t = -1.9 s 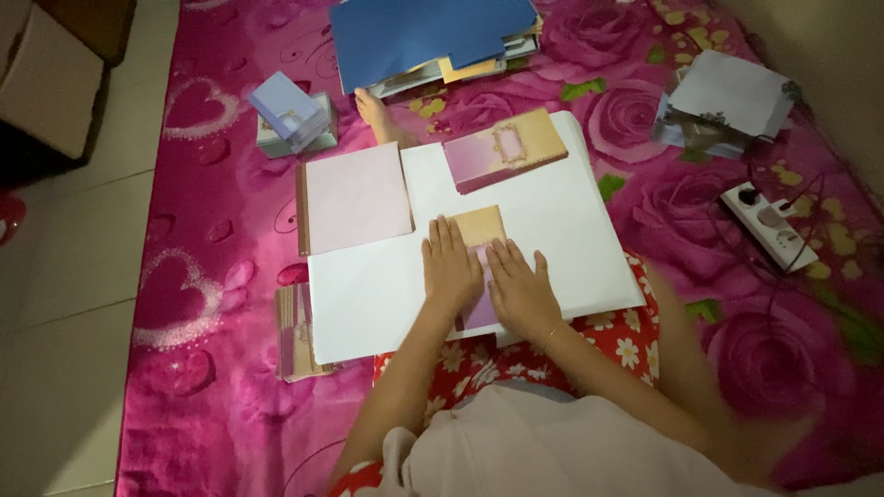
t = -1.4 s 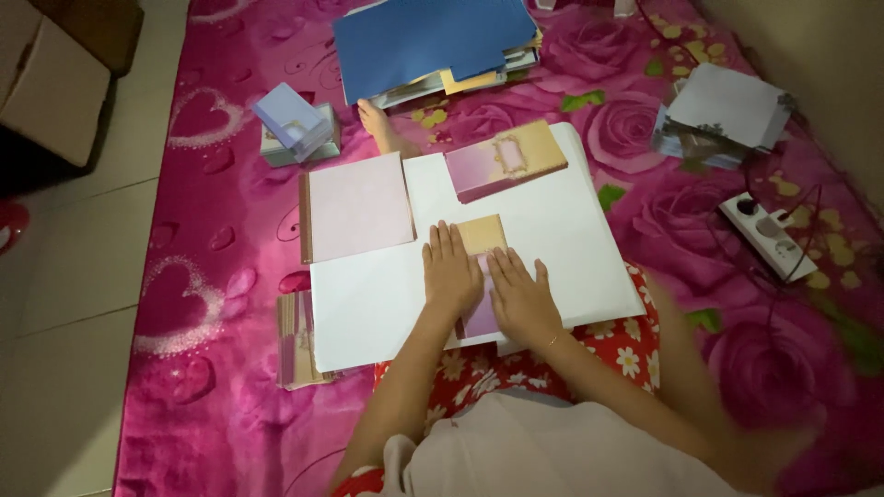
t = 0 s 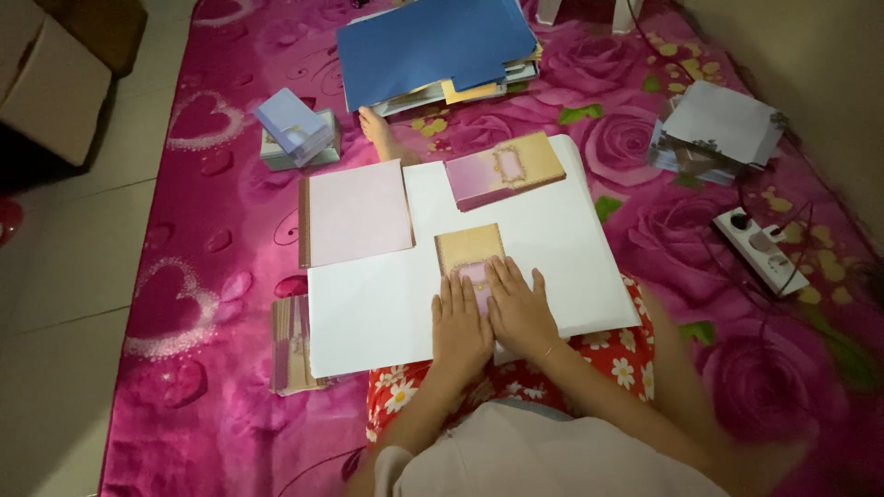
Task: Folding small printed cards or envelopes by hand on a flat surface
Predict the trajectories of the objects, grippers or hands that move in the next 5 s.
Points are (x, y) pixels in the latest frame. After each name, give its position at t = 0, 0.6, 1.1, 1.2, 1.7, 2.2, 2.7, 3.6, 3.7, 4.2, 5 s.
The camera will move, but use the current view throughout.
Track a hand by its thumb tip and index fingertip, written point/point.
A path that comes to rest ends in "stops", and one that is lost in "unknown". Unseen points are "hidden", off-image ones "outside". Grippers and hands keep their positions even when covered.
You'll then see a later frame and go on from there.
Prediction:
purple and gold printed card: (475, 284) (476, 286) (477, 283) (477, 284) (476, 282) (475, 283) (477, 282) (498, 241) (509, 216) (498, 178) (505, 170)
left hand: (487, 316)/(466, 281) (485, 308)/(465, 275) (484, 314)/(465, 280) (481, 291)/(461, 260) (484, 293)/(463, 261) (485, 308)/(464, 274) (505, 356)/(474, 303) (442, 272)/(447, 260) (441, 242)/(457, 241) (463, 196)/(448, 184) (328, 252)/(290, 253)
right hand: (490, 297)/(487, 267) (490, 298)/(485, 267) (491, 296)/(485, 267) (491, 297)/(483, 269) (493, 297)/(485, 271) (492, 299)/(484, 271) (495, 297)/(487, 270) (524, 246)/(563, 210) (526, 226)/(566, 197) (503, 190)/(517, 172) (502, 189)/(523, 167)

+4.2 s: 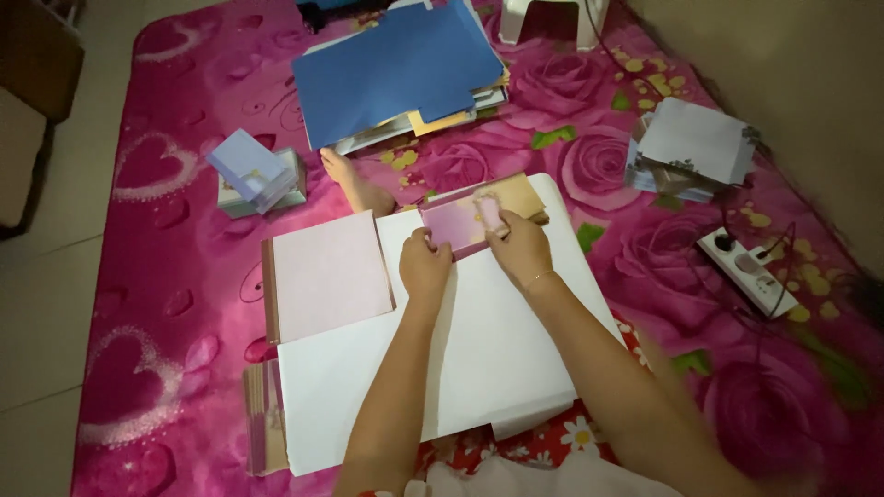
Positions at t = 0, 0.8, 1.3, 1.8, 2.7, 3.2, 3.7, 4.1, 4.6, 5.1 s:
purple and gold card with pale pink inside: (327, 276) (324, 273) (325, 275) (327, 286) (467, 347) stops
left hand: (446, 246)/(428, 233) (306, 319)/(262, 325) (300, 320)/(264, 320) (332, 310)/(323, 308) (474, 362)/(455, 324) stops
right hand: (488, 239)/(501, 216) (487, 241)/(507, 213) (491, 242)/(506, 220) (456, 276)/(452, 262) (486, 354)/(478, 318) (486, 367)/(479, 333) (491, 378)/(484, 342) (480, 352)/(475, 318) (475, 339)/(469, 307) (473, 329)/(470, 298)

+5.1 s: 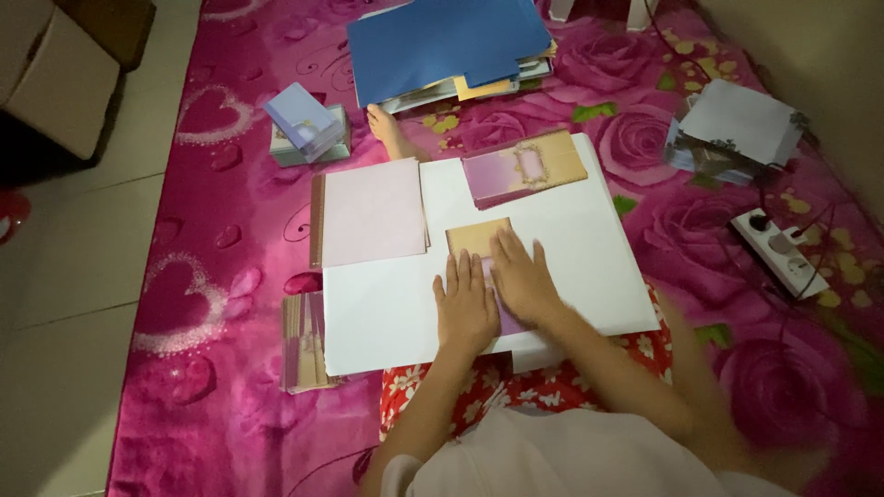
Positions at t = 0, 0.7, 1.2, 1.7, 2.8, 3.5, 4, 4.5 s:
right hand: (495, 266)/(494, 240) (504, 311)/(501, 281) (502, 296)/(498, 268) (494, 271)/(492, 242) (490, 252)/(487, 228) (499, 293)/(493, 264) (500, 281)/(495, 254) (499, 262)/(494, 236)

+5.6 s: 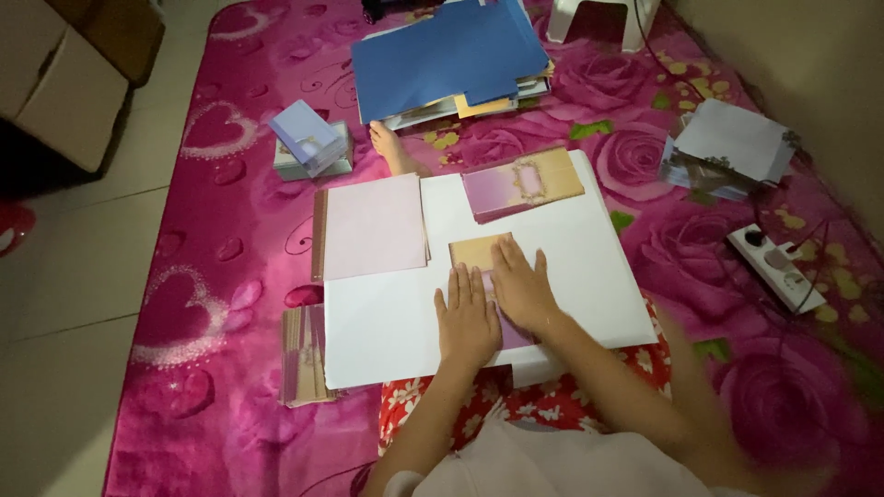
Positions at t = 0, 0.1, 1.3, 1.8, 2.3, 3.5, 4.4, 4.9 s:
left hand: (490, 305)/(476, 273) (492, 305)/(474, 273) (500, 327)/(480, 293) (500, 332)/(483, 299) (498, 327)/(480, 294) (495, 307)/(472, 272) (486, 272)/(467, 248) (493, 273)/(472, 244)
right hand: (495, 274)/(495, 248) (498, 295)/(496, 267) (507, 308)/(504, 280) (507, 307)/(505, 280) (507, 312)/(506, 279) (505, 303)/(509, 269) (507, 294)/(504, 270) (509, 295)/(504, 270)

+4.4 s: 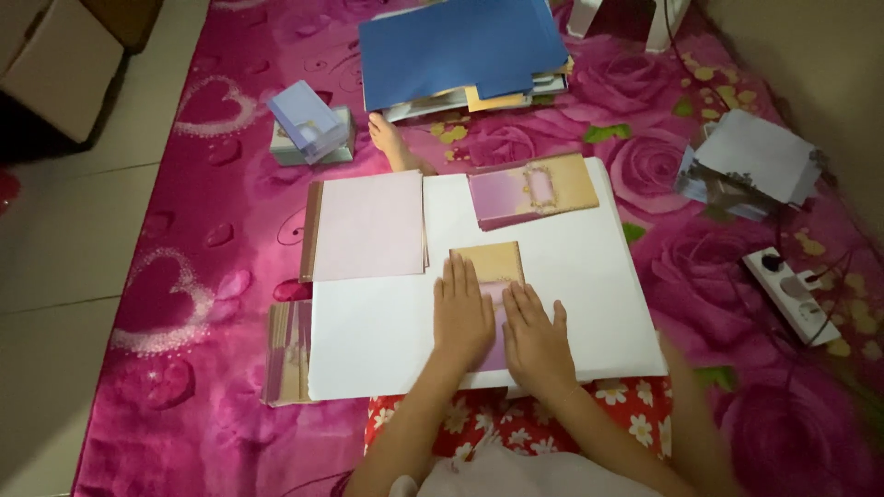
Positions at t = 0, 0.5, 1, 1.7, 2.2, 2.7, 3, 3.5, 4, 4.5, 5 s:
left hand: (486, 292)/(468, 262) (494, 292)/(474, 258) (497, 291)/(473, 258) (496, 306)/(473, 271) (491, 283)/(468, 251) (494, 286)/(470, 255) (501, 345)/(480, 307) (503, 326)/(480, 290) (495, 296)/(473, 264) (492, 280)/(467, 248) (498, 298)/(472, 265)

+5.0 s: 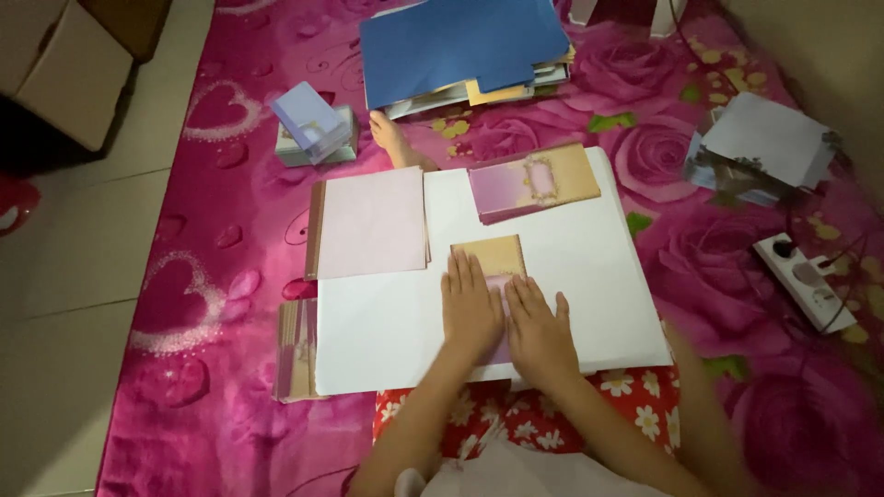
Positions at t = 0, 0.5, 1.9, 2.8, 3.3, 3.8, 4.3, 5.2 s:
purple and gold card with pale pink inside: (493, 300) (493, 297) (491, 299) (493, 298) (496, 303) (489, 341) (470, 267) (524, 174)
left hand: (498, 291)/(473, 259) (500, 313)/(475, 279) (498, 294)/(473, 261) (503, 333)/(481, 297) (539, 380)/(513, 328) (492, 420)/(497, 390) (442, 291)/(451, 285) (409, 207)/(397, 183)
right hand: (513, 317)/(507, 285) (509, 316)/(506, 286) (511, 315)/(506, 284) (513, 317)/(507, 286) (512, 282)/(525, 295) (511, 292)/(507, 270) (532, 261)/(532, 240) (564, 181)/(583, 149)

